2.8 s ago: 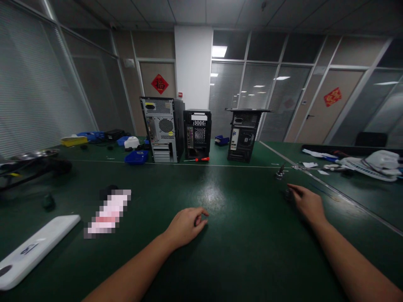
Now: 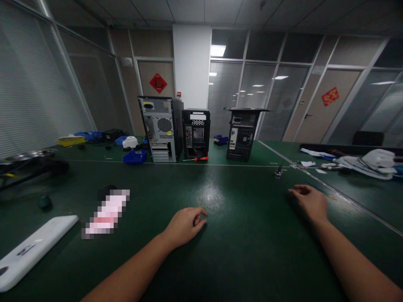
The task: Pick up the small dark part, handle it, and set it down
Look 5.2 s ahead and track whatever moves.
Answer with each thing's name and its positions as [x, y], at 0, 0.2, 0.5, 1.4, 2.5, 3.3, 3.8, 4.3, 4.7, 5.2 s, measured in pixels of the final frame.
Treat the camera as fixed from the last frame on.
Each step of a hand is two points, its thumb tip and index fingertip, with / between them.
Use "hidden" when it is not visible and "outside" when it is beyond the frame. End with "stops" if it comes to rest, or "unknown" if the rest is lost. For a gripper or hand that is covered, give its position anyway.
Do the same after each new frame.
small dark cylindrical part with metal end: [293, 195] [294, 195] [293, 195] [293, 195] [295, 193] [292, 190] [250, 188] [212, 208] [218, 202] [214, 208]
left hand: [205, 222]/[207, 219] [205, 221]/[207, 218] [204, 222]/[207, 218] [205, 222]/[207, 219] [205, 221]/[207, 218] [204, 219]/[204, 217] [205, 214]/[200, 216] [205, 210]/[203, 211] [204, 210]/[205, 209] [207, 210]/[209, 206]
right hand: [291, 189]/[295, 189] [294, 189]/[294, 187] [298, 188]/[297, 183] [295, 189]/[293, 184] [290, 193]/[294, 186] [286, 192]/[288, 188] [247, 189]/[243, 181] [211, 213]/[203, 201] [216, 206]/[211, 195] [210, 213]/[207, 202]

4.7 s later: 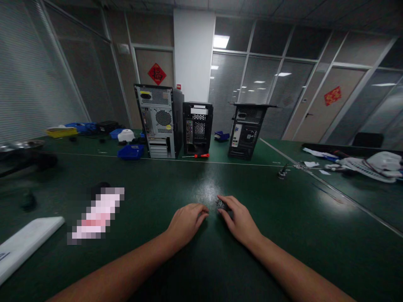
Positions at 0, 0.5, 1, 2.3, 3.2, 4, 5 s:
small dark cylindrical part with metal end: [223, 206] [218, 213] [257, 191] [286, 193] [286, 193] [287, 193] [269, 191]
left hand: [207, 214]/[208, 213] [211, 215]/[213, 209] [204, 212]/[207, 204] [202, 212]/[200, 208] stops
right hand: [221, 211]/[215, 198] [214, 218]/[210, 205] [249, 191]/[248, 186] [290, 188]/[289, 187] [290, 188]/[290, 187] [287, 188]/[290, 193] [267, 192]/[263, 183]

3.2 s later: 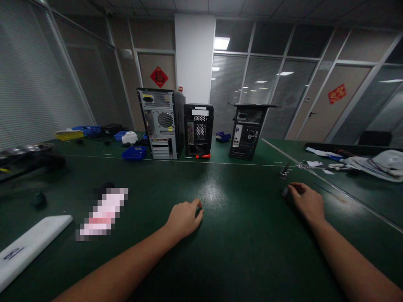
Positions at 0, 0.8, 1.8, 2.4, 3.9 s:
small dark cylindrical part with metal end: [286, 192] [288, 193] [269, 190] [223, 222] [293, 192]
left hand: [202, 211]/[201, 207] [202, 211]/[200, 208] [204, 211]/[202, 207] [216, 223]/[215, 220] [202, 212]/[201, 207]
right hand: [290, 187]/[291, 186] [288, 187]/[291, 193] [267, 191]/[264, 183] [226, 227]/[215, 214] [291, 191]/[291, 189]

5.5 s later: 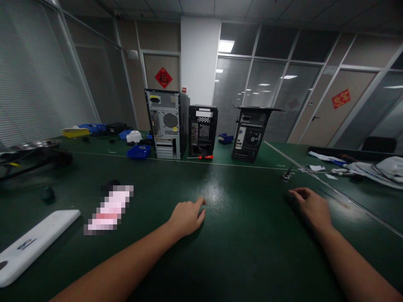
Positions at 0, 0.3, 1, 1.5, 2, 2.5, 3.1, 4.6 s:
small dark cylindrical part with metal end: [293, 197] [294, 197] [295, 197] [230, 217] [229, 221] [227, 217] [260, 197] [298, 198]
left hand: [205, 211]/[204, 205] [205, 210]/[204, 204] [205, 211]/[204, 205] [221, 224]/[218, 216] [218, 222]/[218, 217] [218, 224]/[216, 221] [215, 222]/[214, 219] [212, 221]/[212, 218]
right hand: [292, 192]/[294, 193] [294, 192]/[294, 193] [289, 196]/[293, 193] [232, 223]/[221, 208] [227, 227]/[217, 210] [225, 223]/[218, 207] [254, 200]/[251, 193] [292, 198]/[294, 195]

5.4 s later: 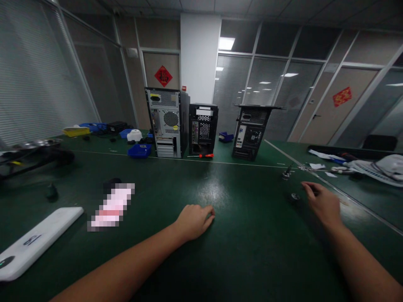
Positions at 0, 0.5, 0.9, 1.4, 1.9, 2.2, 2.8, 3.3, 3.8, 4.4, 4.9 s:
small dark cylindrical part with metal end: [295, 199] [295, 199] [295, 199] [295, 199] [295, 199] [295, 199] [293, 199] [271, 196] [225, 220] [227, 218] [251, 200]
left hand: [213, 217]/[212, 215] [213, 218]/[213, 215] [213, 218]/[213, 215] [213, 218]/[213, 215] [213, 218]/[213, 215] [213, 218]/[212, 215] [213, 218]/[212, 215] [213, 218]/[213, 215] [219, 224]/[218, 216] [219, 223]/[215, 217] [215, 217]/[213, 213]
right hand: [303, 186]/[302, 185] [299, 196]/[296, 194] [299, 196]/[295, 193] [297, 196]/[295, 193] [297, 195]/[294, 192] [297, 197]/[291, 193] [288, 194]/[291, 195] [269, 198]/[263, 187] [228, 227]/[215, 208] [224, 225]/[216, 210] [249, 203]/[243, 195]

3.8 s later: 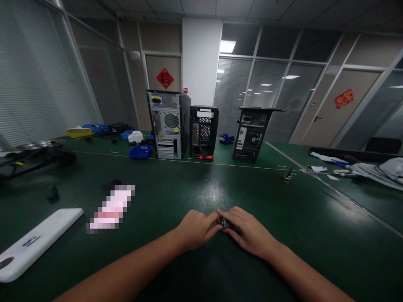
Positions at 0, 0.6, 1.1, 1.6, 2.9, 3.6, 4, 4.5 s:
small dark cylindrical part with metal end: [225, 223] [226, 221] [251, 202] [296, 198] [285, 196] stops
left hand: [219, 227]/[218, 219] [218, 226]/[214, 220] [214, 220]/[212, 216] [208, 214]/[208, 211] stops
right hand: [227, 231]/[214, 211] [224, 229]/[216, 213] [249, 206]/[243, 197] [292, 199]/[292, 195] [293, 193]/[293, 191] [291, 193]/[290, 189] [287, 193]/[288, 192] [288, 193]/[287, 189]

